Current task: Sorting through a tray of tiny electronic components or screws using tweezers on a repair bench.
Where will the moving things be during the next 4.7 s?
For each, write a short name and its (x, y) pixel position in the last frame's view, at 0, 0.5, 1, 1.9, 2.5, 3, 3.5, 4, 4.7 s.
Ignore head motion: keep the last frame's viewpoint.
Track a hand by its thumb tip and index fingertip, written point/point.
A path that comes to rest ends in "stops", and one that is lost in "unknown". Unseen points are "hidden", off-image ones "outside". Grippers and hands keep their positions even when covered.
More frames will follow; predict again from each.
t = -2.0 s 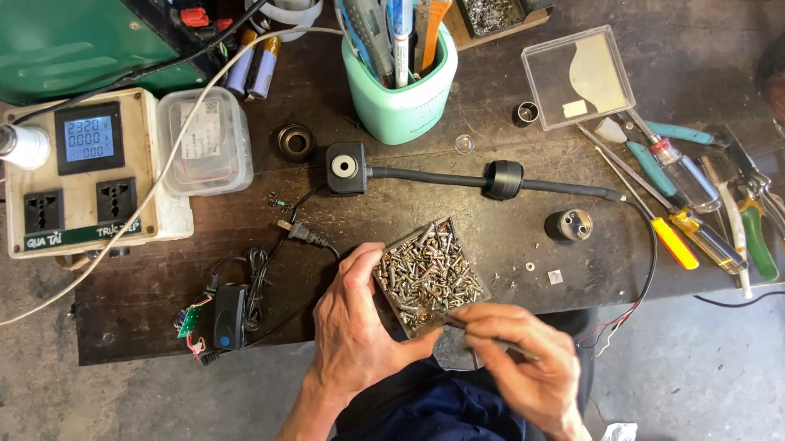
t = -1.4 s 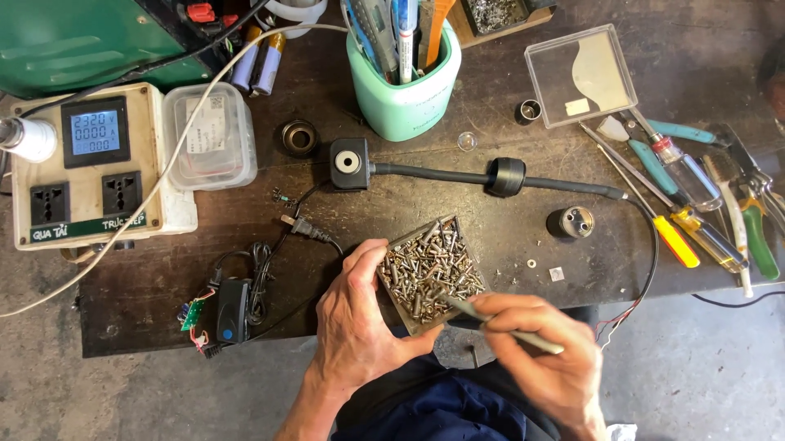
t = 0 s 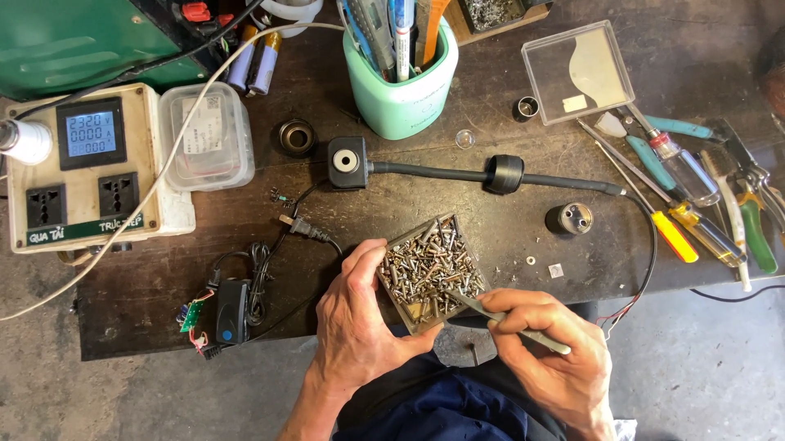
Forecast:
metal tweezers: (508, 322) (476, 360) (493, 362) (492, 332) (480, 359) (487, 349) (461, 332) (484, 356) (490, 341)
right hand: (495, 325)/(502, 332) (460, 371)/(464, 366) (470, 366)/(485, 364) (478, 338)/(492, 340) (459, 360)/(476, 363) (468, 341)/(483, 351) (443, 328)/(457, 331) (457, 355)/(478, 358) (465, 329)/(482, 340)

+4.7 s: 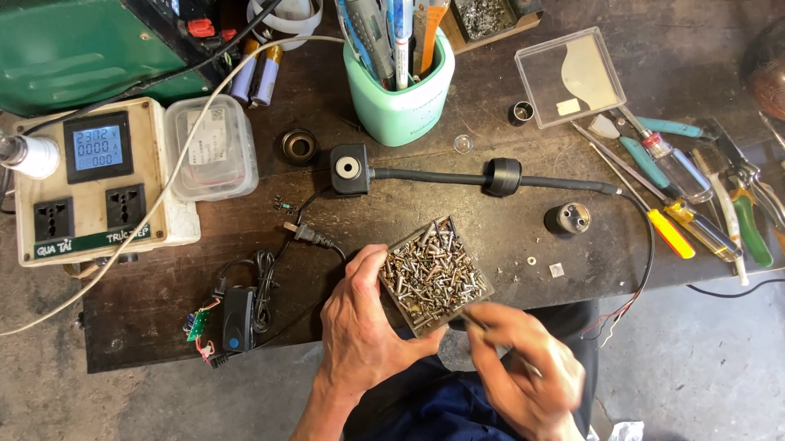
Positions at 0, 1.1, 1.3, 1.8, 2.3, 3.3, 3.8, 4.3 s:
metal tweezers: (494, 339) (472, 332) (497, 341) (497, 352) (484, 349) (549, 339) (575, 310) (614, 334)
right hand: (470, 328)/(487, 338) (453, 336)/(465, 334) (471, 333)/(486, 340) (469, 344)/(490, 350) (455, 339)/(473, 348) (534, 327)/(557, 343) (563, 307)/(582, 316) (602, 332)/(627, 349)

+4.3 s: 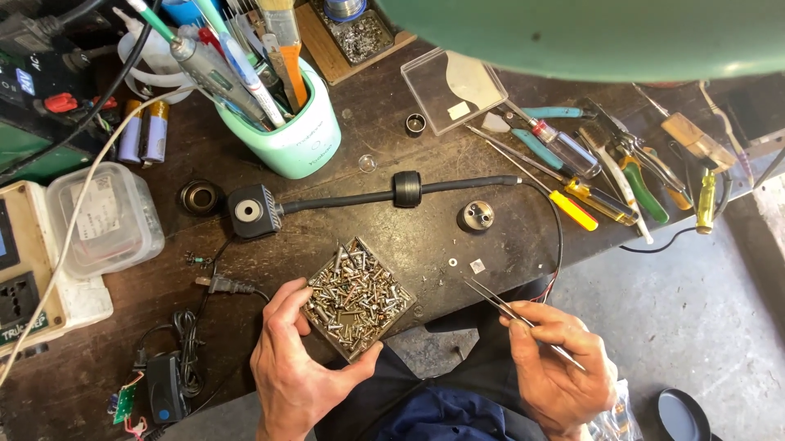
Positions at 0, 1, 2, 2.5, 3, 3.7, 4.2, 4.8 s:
metal tweezers: (525, 322) (446, 366) (390, 384) (411, 377) (402, 342) (425, 348) (398, 348) (425, 360)
left hand: (374, 338)/(308, 293) (377, 340)/(313, 304) (379, 337)/(320, 308) (380, 338)/(328, 306) (374, 338)/(314, 309) (374, 340)/(344, 312) (373, 341)/(331, 312) (375, 341)/(348, 322)
right hand: (515, 322)/(538, 334) (431, 374)/(450, 374) (383, 404)/(384, 391) (391, 386)/(405, 380) (382, 339)/(398, 343) (398, 342)/(421, 344) (381, 343)/(398, 350) (397, 349)/(416, 359)

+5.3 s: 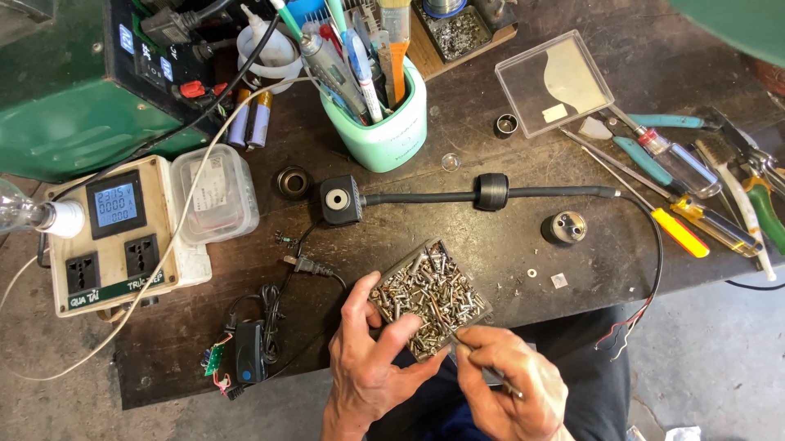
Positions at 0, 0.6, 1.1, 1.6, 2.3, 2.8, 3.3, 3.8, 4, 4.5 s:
metal tweezers: (481, 361) (495, 361) (459, 338) (442, 367) (488, 355) (459, 335) (477, 324) (452, 364) (458, 361) (457, 350)
left hand: (446, 339)/(413, 322) (446, 341)/(409, 305) (443, 339)/(394, 318) (439, 347)/(380, 312) stops
right hand: (457, 350)/(474, 357) (469, 347)/(486, 360) (444, 339)/(459, 340) (420, 367)/(435, 361) (459, 343)/(481, 355) (435, 337)/(453, 339) (455, 320)/(470, 328) (432, 361)/(452, 365) (429, 356)/(450, 356) (432, 351)/(450, 351)

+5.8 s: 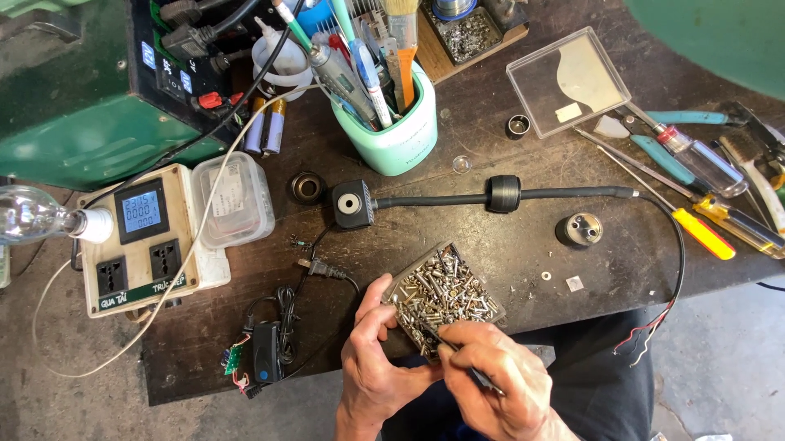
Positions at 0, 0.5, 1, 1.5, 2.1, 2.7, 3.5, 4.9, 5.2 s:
metal tweezers: (460, 355) (473, 327) (462, 338) (469, 347) (455, 351) (509, 330) (486, 329) (449, 354) (488, 312)
left hand: (456, 348)/(391, 313) (461, 344)/(389, 310) (458, 344)/(392, 311) (457, 344)/(392, 308) (462, 355)/(393, 307) (465, 348)/(394, 307) (466, 345)/(402, 310) (439, 333)/(402, 312) (466, 341)/(401, 309)
right hand: (441, 352)/(457, 357) (461, 335)/(479, 340) (450, 345)/(466, 348) (449, 350)/(470, 355) (444, 357)/(459, 360) (485, 333)/(506, 341) (470, 361)/(487, 348) (444, 383)/(450, 368) (475, 337)/(479, 330)

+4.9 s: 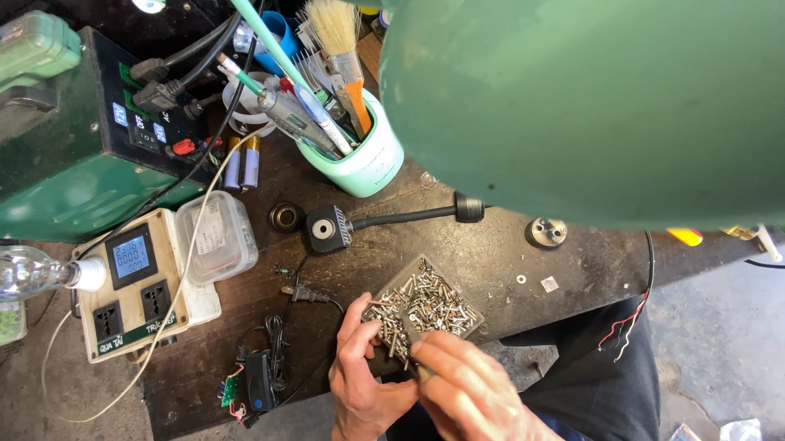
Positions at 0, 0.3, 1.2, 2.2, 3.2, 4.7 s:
metal tweezers: (421, 365) (454, 320) (441, 352) (516, 353) (501, 348) (518, 351)
left hand: (415, 345)/(375, 328) (442, 350)/(374, 326) (435, 349)/(374, 326) (425, 314)/(392, 279) (411, 279)/(391, 291) (408, 294)/(382, 329)
right hand: (417, 394)/(423, 379) (442, 346)/(447, 338) (430, 381)/(441, 375) (503, 359)/(529, 374) (489, 351)/(510, 365) (506, 355)/(529, 370)

